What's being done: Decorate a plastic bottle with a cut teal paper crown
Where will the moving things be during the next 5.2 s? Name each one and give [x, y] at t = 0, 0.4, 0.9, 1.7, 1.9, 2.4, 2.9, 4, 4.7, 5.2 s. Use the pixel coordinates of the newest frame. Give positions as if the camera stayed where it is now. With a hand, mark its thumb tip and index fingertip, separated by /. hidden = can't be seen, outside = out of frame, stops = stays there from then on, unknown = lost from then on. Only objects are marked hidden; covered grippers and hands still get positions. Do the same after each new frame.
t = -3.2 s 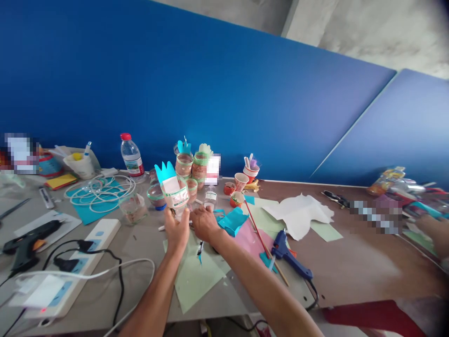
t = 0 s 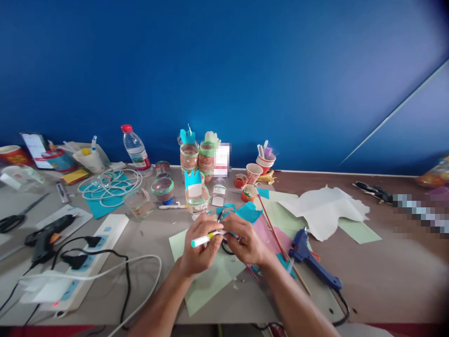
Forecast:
clear plastic bottle with teal paper crown: [196, 196] [196, 196] [196, 196] [196, 196] [196, 196] [196, 196] [200, 195] [217, 197] stops
white marker with yellow tip: [209, 237] [203, 227] [209, 221] [231, 221] [233, 217] [259, 222] [245, 220] [241, 233] stops
white marker cap with green end: [199, 242] [190, 228] [197, 214] [199, 219] [183, 211] [171, 204] hidden hidden hidden hidden
left hand: [219, 236]/[224, 228] [206, 226]/[214, 228] [202, 219]/[208, 214] [202, 224]/[209, 217] [184, 214]/[189, 200] [176, 204]/[173, 198] [205, 213]/[197, 204] [220, 215]/[210, 207] stops
right hand: [229, 234]/[215, 232] [229, 231]/[213, 228] [225, 230]/[218, 235] [230, 227]/[221, 227] [234, 221]/[223, 209] [256, 209]/[246, 205] [235, 220]/[233, 204] [232, 229]/[223, 221] stops

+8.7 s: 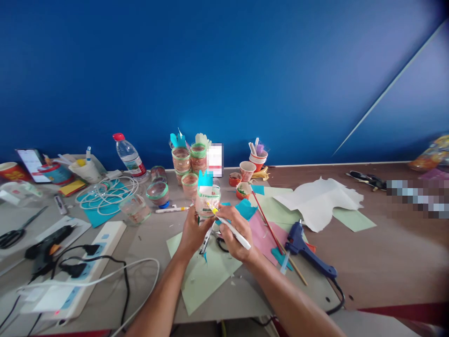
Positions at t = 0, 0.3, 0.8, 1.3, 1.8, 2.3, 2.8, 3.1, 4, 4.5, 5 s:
white marker with yellow tip: [232, 228] [232, 229] [233, 228] [234, 229] [233, 228] [234, 229] [234, 229] [233, 228] [233, 228] [236, 228] [240, 222]
right hand: [224, 224]/[215, 217] [224, 225]/[215, 218] [225, 224]/[215, 219] [226, 224]/[216, 220] [224, 223]/[215, 218] [224, 224]/[216, 218] [225, 224]/[216, 220] [224, 224]/[215, 220] [225, 224]/[215, 218] [226, 224]/[217, 219] [231, 219]/[225, 212]

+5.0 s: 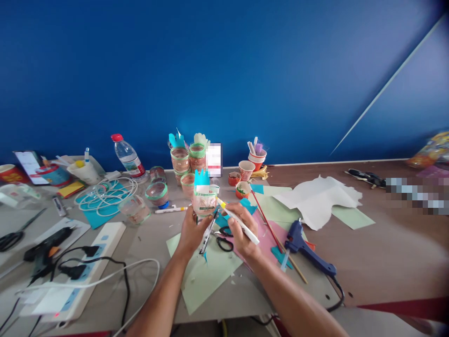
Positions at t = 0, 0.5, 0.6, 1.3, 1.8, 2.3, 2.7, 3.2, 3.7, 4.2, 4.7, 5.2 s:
clear plastic bottle with teal paper crown: [204, 198] [203, 198] [203, 198] [203, 198] [203, 198] [204, 198] [201, 196] [193, 197] [194, 196] [201, 195] stops
white marker with yellow tip: [239, 222] [237, 223] [237, 222] [236, 225] [236, 225] [237, 225] [235, 217] [238, 214] [236, 218] [234, 227] stops
left hand: [211, 214]/[204, 205] [211, 214]/[205, 206] [211, 214]/[205, 206] [210, 214]/[203, 207] [211, 214]/[203, 207] [211, 215]/[204, 206] [208, 213]/[202, 206] [189, 208]/[196, 206] [192, 209]/[198, 206] [209, 213]/[205, 206] stops
right hand: [231, 218]/[224, 212] [231, 216]/[223, 213] [230, 216]/[222, 212] [228, 219]/[219, 214] [229, 218]/[219, 214] [230, 219]/[223, 213] [227, 215]/[226, 202] [230, 211]/[226, 203] [228, 214]/[224, 207] [225, 224]/[218, 216] stops

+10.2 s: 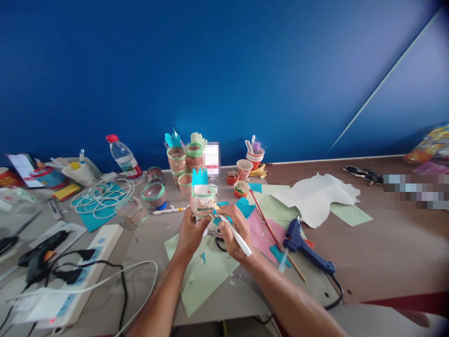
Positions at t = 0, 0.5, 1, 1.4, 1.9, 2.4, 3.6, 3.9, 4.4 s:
clear plastic bottle with teal paper crown: [202, 197] [201, 197] [200, 196] [201, 196] [202, 197] [202, 197] [192, 196] stops
white marker with yellow tip: [234, 231] [234, 231] [232, 230] [232, 230] [233, 230] [232, 231] [231, 225] [228, 223] [225, 227]
right hand: [222, 223]/[216, 215] [223, 223]/[217, 215] [221, 223]/[216, 214] [221, 222]/[216, 214] [221, 222]/[216, 214] [221, 223]/[215, 215] [221, 219]/[217, 205] [219, 220]/[215, 207] [216, 224]/[212, 209]

